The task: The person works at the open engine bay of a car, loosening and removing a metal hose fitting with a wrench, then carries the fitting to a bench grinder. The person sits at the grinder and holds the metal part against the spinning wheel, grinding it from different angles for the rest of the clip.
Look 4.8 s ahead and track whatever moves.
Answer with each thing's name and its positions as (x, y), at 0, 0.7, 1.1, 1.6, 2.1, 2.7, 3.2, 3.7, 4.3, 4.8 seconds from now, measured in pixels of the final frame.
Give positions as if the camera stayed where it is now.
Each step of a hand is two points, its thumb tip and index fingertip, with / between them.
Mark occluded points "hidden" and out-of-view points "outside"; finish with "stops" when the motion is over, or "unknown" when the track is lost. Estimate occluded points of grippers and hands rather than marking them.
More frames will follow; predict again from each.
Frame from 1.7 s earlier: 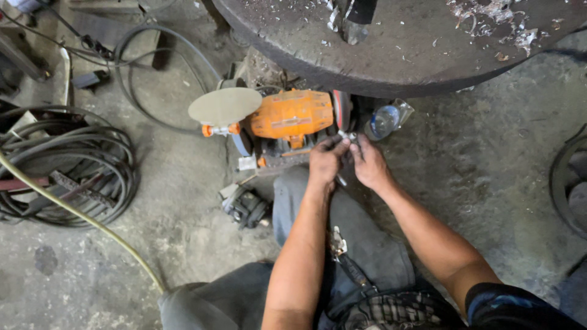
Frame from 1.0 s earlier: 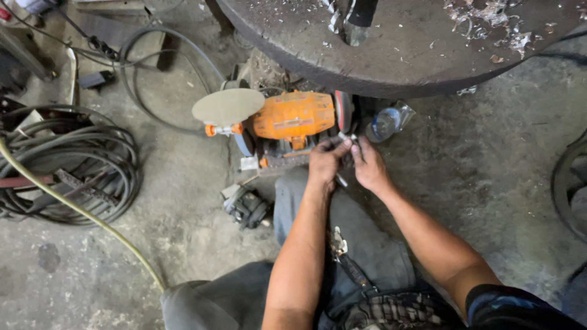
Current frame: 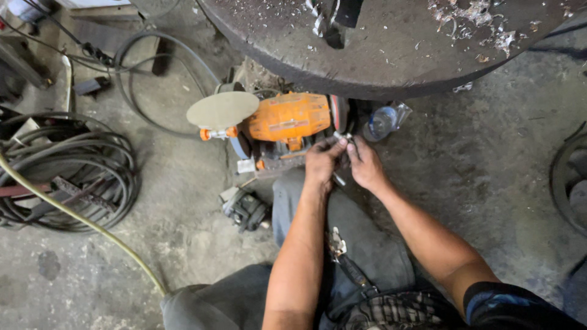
right hand: (347, 141)/(348, 136) (348, 138)/(348, 136) (350, 139)/(348, 141) (348, 137)/(346, 141) (351, 138)/(348, 145) (355, 134)/(352, 150) (356, 130)/(350, 148) (360, 133)/(349, 143) (357, 128)/(345, 140) (358, 129)/(346, 143)

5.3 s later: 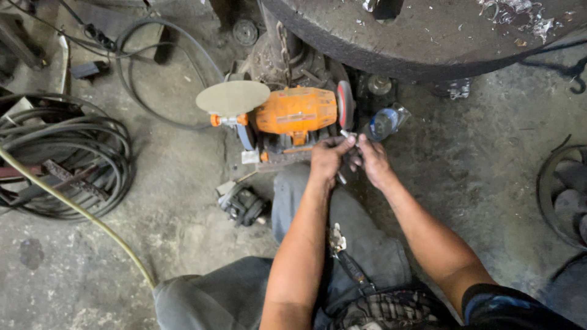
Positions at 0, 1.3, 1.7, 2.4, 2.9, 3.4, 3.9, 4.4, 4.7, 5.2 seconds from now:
right hand: (358, 127)/(346, 139) (353, 136)/(351, 123) (352, 137)/(352, 124) (350, 135)/(349, 124) (348, 133)/(346, 124) (349, 135)/(347, 127) (349, 132)/(344, 126) (351, 133)/(343, 133) stops

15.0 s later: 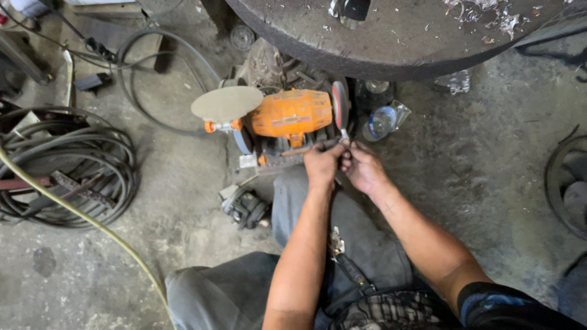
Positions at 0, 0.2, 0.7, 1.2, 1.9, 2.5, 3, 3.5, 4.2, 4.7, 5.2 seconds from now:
metal elbow hose fitting: (345, 137) (344, 137) (343, 136) (343, 138) (341, 139) (323, 137) (320, 150) (327, 143) stops
bent metal tube fitting: hidden hidden hidden hidden hidden (350, 157) (352, 150) (352, 144) stops
left hand: (345, 141)/(345, 144) (344, 142)/(344, 145) (343, 140)/(343, 145) (343, 141)/(343, 146) (341, 144)/(342, 146) (328, 144)/(326, 141) (345, 148)/(338, 141) (347, 137)/(346, 139) (345, 137)/(345, 138) (341, 136)/(344, 137) (345, 136)/(349, 141)
right hand: (350, 138)/(342, 137) (350, 138)/(342, 138) (346, 136)/(339, 134) (349, 141)/(343, 139) (348, 143)/(343, 138) (352, 166)/(350, 162) (355, 154)/(354, 152) (351, 144)/(352, 142) (350, 143)/(354, 139) stops

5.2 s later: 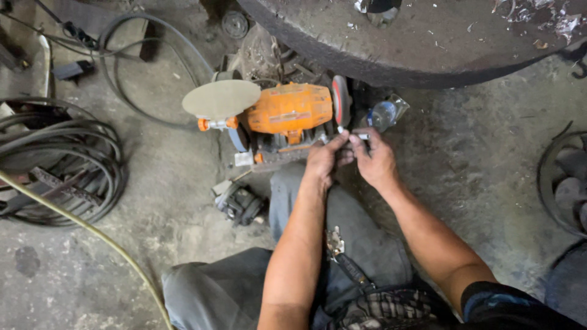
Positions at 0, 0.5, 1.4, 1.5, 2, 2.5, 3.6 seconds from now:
right hand: (353, 137)/(357, 132) (352, 135)/(355, 133) (357, 140)/(358, 135) (357, 140)/(358, 135) (358, 124)/(358, 131) (351, 138)/(354, 124) (351, 138)/(351, 130)

